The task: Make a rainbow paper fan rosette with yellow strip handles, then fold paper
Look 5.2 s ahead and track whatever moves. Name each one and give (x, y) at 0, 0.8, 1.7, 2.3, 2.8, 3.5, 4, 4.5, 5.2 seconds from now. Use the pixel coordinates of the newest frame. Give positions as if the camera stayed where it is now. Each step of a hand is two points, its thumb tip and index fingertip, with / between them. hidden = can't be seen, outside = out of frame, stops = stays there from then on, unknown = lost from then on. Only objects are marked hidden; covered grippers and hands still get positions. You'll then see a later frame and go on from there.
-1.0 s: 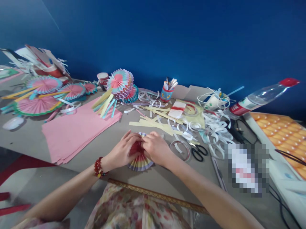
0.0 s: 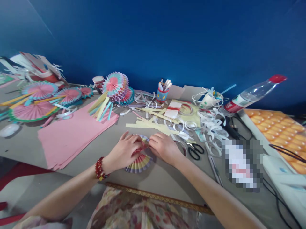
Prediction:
left hand: (141, 150)/(143, 150) (138, 151)/(144, 152) (147, 151)/(146, 154) (149, 152)/(146, 154) (151, 151)/(148, 154) (134, 152)/(142, 142) (136, 152)/(141, 150) (143, 150)/(143, 152) (149, 150)/(146, 150)
right hand: (151, 145)/(151, 147) (152, 156)/(151, 150) (153, 150)/(152, 154) (153, 152)/(153, 153) (154, 152)/(155, 154) (157, 150)/(157, 154) (156, 150)/(156, 153) (158, 150)/(156, 152) (159, 151)/(156, 154)

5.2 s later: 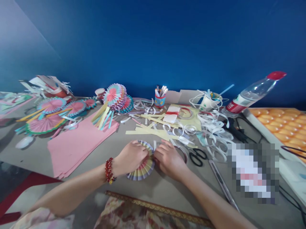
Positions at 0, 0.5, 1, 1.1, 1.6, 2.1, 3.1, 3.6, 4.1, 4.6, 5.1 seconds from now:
rainbow pleated paper rosette: (140, 160) (140, 161) (141, 160) (141, 160) (139, 161) (139, 161) (138, 161) (135, 160) (132, 154) (134, 152) (129, 144)
thin double-sided tape roll: (181, 155) (181, 155) (181, 155) (181, 155) (181, 155) (181, 155) (181, 155) (181, 155) (179, 155) (177, 156) (174, 149)
left hand: (148, 157)/(145, 157) (144, 155)/(143, 156) (144, 153)/(142, 155) (143, 154)/(142, 155) (141, 153)/(140, 155) (140, 153)/(141, 156) (140, 153)/(138, 155) (137, 172)/(140, 153) (133, 172)/(141, 151) (135, 166)/(139, 149) (154, 163)/(158, 157)
right hand: (158, 158)/(156, 160) (155, 157)/(155, 159) (154, 158)/(155, 159) (154, 158)/(155, 159) (154, 158)/(154, 159) (153, 158)/(154, 159) (154, 158)/(154, 160) (150, 164)/(152, 158) (160, 151)/(156, 153) (179, 144)/(175, 144) (180, 157)/(180, 159)

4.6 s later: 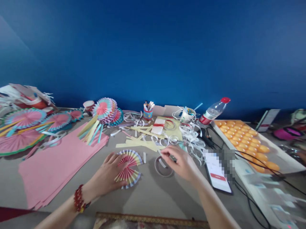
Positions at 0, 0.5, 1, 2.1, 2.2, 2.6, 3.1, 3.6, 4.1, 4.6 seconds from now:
thin double-sided tape roll: (164, 165) (162, 159) (156, 152) (155, 156) (161, 155) (153, 153) (152, 153) (154, 156) (151, 151) (150, 150)
left hand: (127, 181)/(130, 163) (145, 175)/(148, 169) (157, 163)/(155, 167) (150, 154)/(154, 147) (152, 158)/(153, 146) (154, 163)/(154, 166) (153, 162)/(151, 166) (152, 162)/(152, 164) (149, 155)/(149, 160) (147, 153)/(145, 160)
right hand: (165, 156)/(162, 155) (166, 167)/(166, 168) (164, 160)/(166, 156) (160, 163)/(163, 165) (161, 161)/(162, 164) (161, 161)/(164, 159) (162, 161)/(163, 165) (166, 158)/(166, 162) (171, 163)/(171, 166) (171, 165)/(170, 167)

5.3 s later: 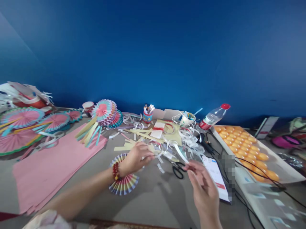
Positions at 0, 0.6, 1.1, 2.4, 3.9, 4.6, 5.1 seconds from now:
thin double-sided tape roll: (154, 151) (154, 158) (153, 157) (152, 157) (166, 164) (160, 169) (158, 166)
left hand: (154, 156)/(154, 158) (132, 163)/(130, 165) (139, 167)/(137, 168) (122, 150)/(123, 152) (156, 162)/(158, 163) (153, 172)/(158, 172) (152, 171)/(156, 172)
right hand: (189, 171)/(190, 165) (162, 172)/(162, 174) (156, 168)/(157, 169) (157, 172)/(157, 167) (174, 170)/(176, 173) (170, 166)/(172, 170) (167, 165)/(168, 168)

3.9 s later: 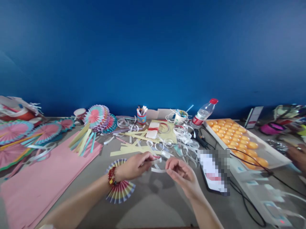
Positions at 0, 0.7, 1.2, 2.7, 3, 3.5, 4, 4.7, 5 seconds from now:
thin double-sided tape roll: (159, 164) (153, 170) (152, 167) (110, 141) (110, 143) (108, 144) stops
yellow paper handle strip: hidden hidden hidden hidden hidden hidden (133, 134) (147, 139) (142, 152)
left hand: (151, 163)/(153, 164) (148, 173)/(153, 173) (147, 172)/(151, 173) (111, 146)/(114, 145) (109, 148)/(112, 147) (110, 158)/(113, 156) (112, 149)/(113, 148) (124, 150)/(129, 150) (143, 154)/(142, 157)
right hand: (168, 169)/(170, 172) (164, 166)/(167, 169) (162, 165)/(163, 168) (171, 171)/(173, 176) (172, 168)/(176, 174) (137, 137)/(137, 134) (140, 139)/(139, 138) (147, 128)/(149, 130) (144, 147)/(145, 147)

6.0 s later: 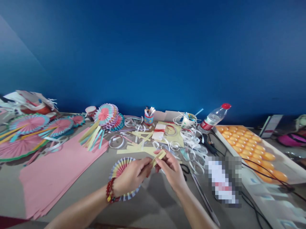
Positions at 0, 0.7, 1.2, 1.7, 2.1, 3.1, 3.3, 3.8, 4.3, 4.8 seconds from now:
yellow paper handle strip: (155, 159) (155, 160) (150, 166) (140, 172) (109, 151) (110, 147) (110, 147) (111, 148) (142, 166) (150, 171)
short white tape piece: hidden hidden hidden hidden hidden hidden hidden (128, 150) (147, 174) (154, 175)
left hand: (152, 165)/(151, 173) (148, 167)/(153, 163) (153, 169)/(155, 176) (146, 166)/(146, 174) (112, 148)/(113, 151) (114, 146)/(113, 150) (114, 146)/(113, 149) (115, 145)/(114, 147) (142, 166)/(140, 170) (148, 172)/(148, 174)
right hand: (157, 157)/(155, 154) (161, 155)/(157, 152) (155, 161)/(156, 167) (147, 161)/(149, 168) (135, 151)/(134, 152) (123, 141)/(124, 136) (123, 140)/(124, 136) (134, 149)/(135, 150) (154, 172)/(162, 170) (159, 174)/(168, 173)

